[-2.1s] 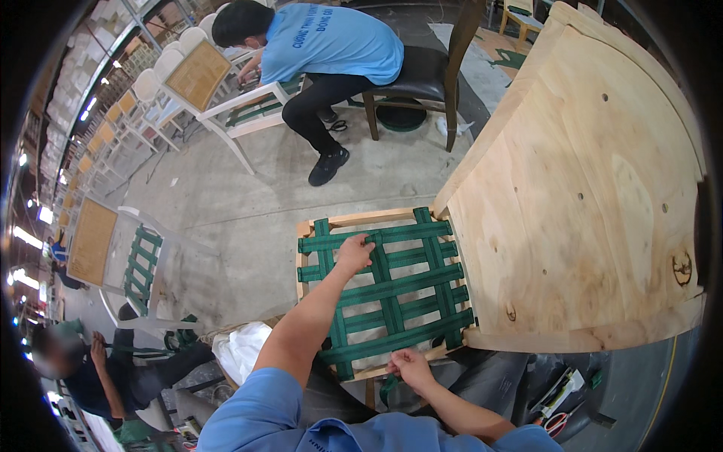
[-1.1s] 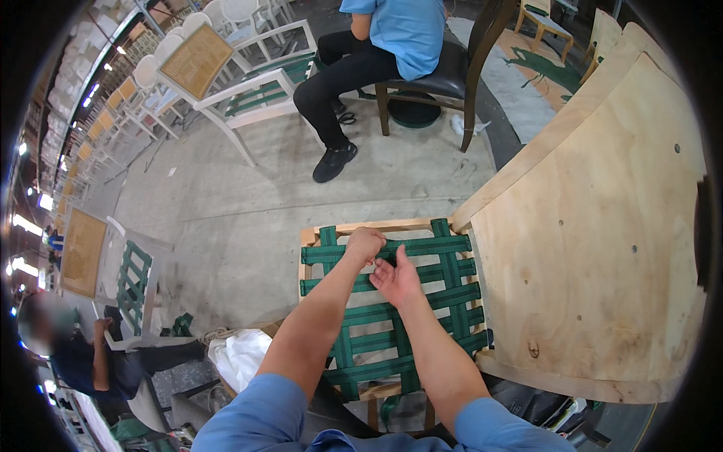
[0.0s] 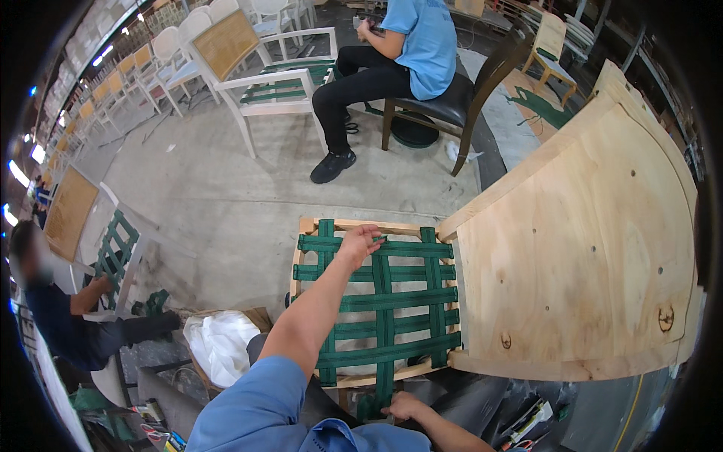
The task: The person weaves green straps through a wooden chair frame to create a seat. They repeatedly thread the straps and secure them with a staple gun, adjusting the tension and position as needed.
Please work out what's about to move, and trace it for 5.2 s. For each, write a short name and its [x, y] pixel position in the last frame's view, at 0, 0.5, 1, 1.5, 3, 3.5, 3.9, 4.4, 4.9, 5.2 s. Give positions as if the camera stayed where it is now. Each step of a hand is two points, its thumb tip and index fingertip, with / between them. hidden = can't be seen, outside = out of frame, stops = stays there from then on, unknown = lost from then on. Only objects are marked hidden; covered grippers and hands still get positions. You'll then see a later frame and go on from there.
long green webbing strap: [385, 316] [384, 305] [387, 307] [385, 304] hidden [387, 307] [376, 305] [387, 303] stops
pneumatic staple gun: [530, 420] [530, 420] [530, 420] [530, 420] [530, 420] [530, 420] [530, 412] [557, 430] [435, 294] [398, 242]
right hand: [378, 413]/[393, 411] [380, 336]/[376, 336] [384, 241]/[385, 233] [382, 237]/[384, 233] [399, 296]/[401, 295] [538, 416]/[537, 417] [529, 411]/[529, 413] [552, 427]/[558, 423] [442, 280]/[446, 268] [391, 219]/[399, 224]

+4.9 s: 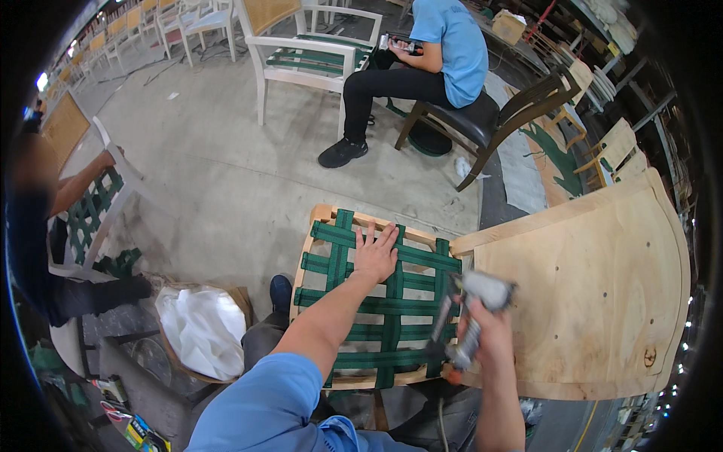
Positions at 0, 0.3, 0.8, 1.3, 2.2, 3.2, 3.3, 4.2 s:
long green webbing strap: [393, 308] [395, 310] [394, 310] [393, 309] [396, 310] [393, 311] [392, 309] [374, 335]
pneumatic staple gun: [472, 313] [424, 251] [415, 245] [414, 245] [411, 246] [423, 262] [436, 295] [504, 434]
left hand: [396, 249]/[397, 226] [398, 251]/[399, 228] [397, 252]/[398, 228] [392, 246]/[389, 228] [393, 239]/[391, 242] [388, 240]/[384, 238] [388, 241]/[383, 235] [362, 378]/[353, 373]
right hand: [472, 299]/[471, 287] [417, 226]/[421, 232] [408, 224]/[413, 231] [404, 224]/[410, 230] [400, 227]/[406, 232] [419, 239]/[423, 243] [430, 278]/[433, 276] [527, 421]/[520, 420]

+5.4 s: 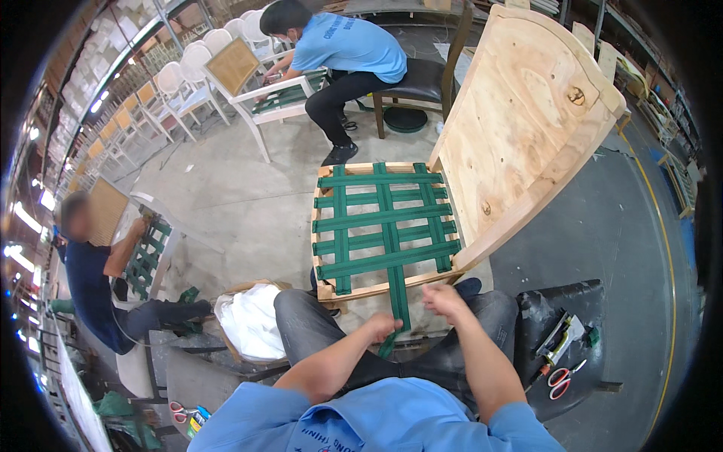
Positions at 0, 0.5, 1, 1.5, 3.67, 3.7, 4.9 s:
long green webbing strap: [395, 271] [396, 272] [396, 278] [396, 267] [391, 295] [390, 297] [385, 290]
left hand: [404, 322]/[396, 329] [389, 306]/[387, 303] [403, 289]/[384, 290] [403, 297]/[381, 297] [396, 309]/[384, 302] [395, 311]/[383, 305] [380, 303]/[387, 303]
right hand: [422, 285]/[423, 291] [394, 295]/[391, 305] [397, 323]/[398, 335] [399, 325]/[405, 328] [402, 302]/[392, 306] [402, 302]/[392, 306] [396, 282]/[390, 289]

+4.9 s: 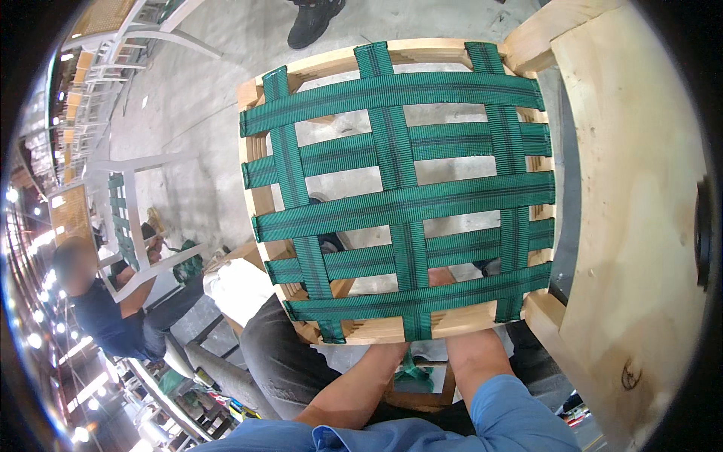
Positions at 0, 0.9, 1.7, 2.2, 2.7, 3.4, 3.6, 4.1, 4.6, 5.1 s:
long green webbing strap: [409, 254] [405, 239] [444, 244] [454, 244] [452, 246] [444, 240] [441, 250] [411, 339] [405, 303] [403, 301]
pneumatic staple gun: [596, 399] [596, 399] [500, 432] [458, 368] [448, 370] [482, 422] [496, 441] [496, 429] [459, 369] [455, 362]
left hand: [400, 290]/[409, 294] [404, 252]/[405, 256] [434, 263]/[437, 263] [442, 269]/[439, 272] [438, 271]/[438, 269] [442, 285]/[454, 289] [434, 295]/[426, 281] [409, 346]/[423, 345] [418, 278]/[434, 284] [416, 273]/[434, 277]
right hand: [426, 231]/[417, 237] [596, 381]/[595, 385] [487, 422]/[501, 409] [433, 359]/[447, 354] [423, 359]/[435, 357] [464, 411]/[470, 406] [495, 440]/[499, 425] [487, 432]/[492, 419] [435, 361]/[450, 350] [430, 352]/[447, 344]

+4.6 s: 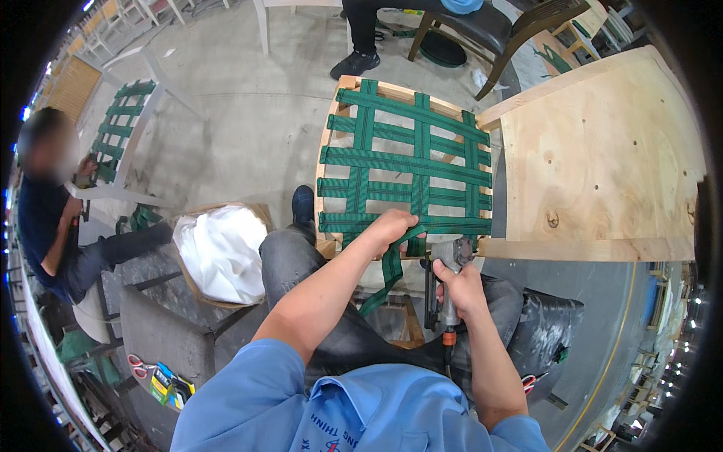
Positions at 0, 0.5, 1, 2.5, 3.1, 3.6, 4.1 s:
long green webbing strap: [401, 241] [399, 240] [400, 240] [397, 244] [399, 270] [403, 268] [395, 277]
pneumatic staple gun: [445, 279] [440, 277] [436, 278] [547, 355] stops
red and white handled scissors: [530, 382] [530, 382] [530, 382] [530, 382] [549, 393] [472, 297] [444, 267]
left hand: [417, 217]/[423, 228] [416, 214]/[423, 224] [419, 213]/[426, 220] [399, 256]/[390, 235] [405, 244]/[416, 247] [411, 241]/[420, 241] [406, 256]/[417, 254]
right hand: [435, 262]/[438, 265] [426, 263]/[433, 266] [420, 263]/[429, 265] [532, 362]/[531, 364] [550, 384]/[552, 377] [464, 304]/[476, 280] [444, 274]/[445, 257]

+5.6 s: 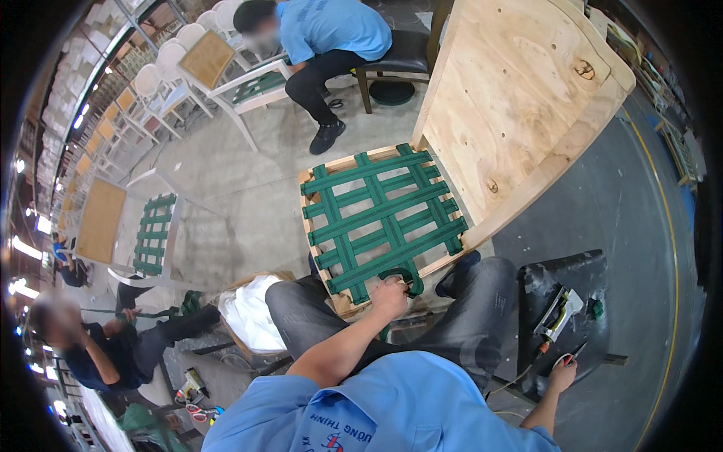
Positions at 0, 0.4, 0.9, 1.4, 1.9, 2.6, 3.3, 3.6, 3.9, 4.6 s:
long green webbing strap: [404, 278] [405, 260] [370, 257] [385, 270] [382, 270] [379, 270] [370, 248] [371, 253] [363, 243] [360, 240]
left hand: [403, 294]/[405, 289] [398, 246]/[403, 247] [345, 223]/[355, 214] [368, 229]/[366, 225] [372, 239]/[368, 234] [367, 234]/[370, 232] [344, 217]/[347, 197] [355, 220]/[353, 204] [351, 205]/[349, 200] [343, 196]/[345, 189]
right hand: [563, 357]/[576, 357] [512, 285]/[520, 269] [386, 289]/[384, 282] [400, 310]/[399, 312] [393, 292]/[397, 283] [372, 237]/[372, 243] [380, 280]/[376, 282] [382, 290]/[377, 293] [362, 243]/[353, 246] [362, 190]/[344, 200]

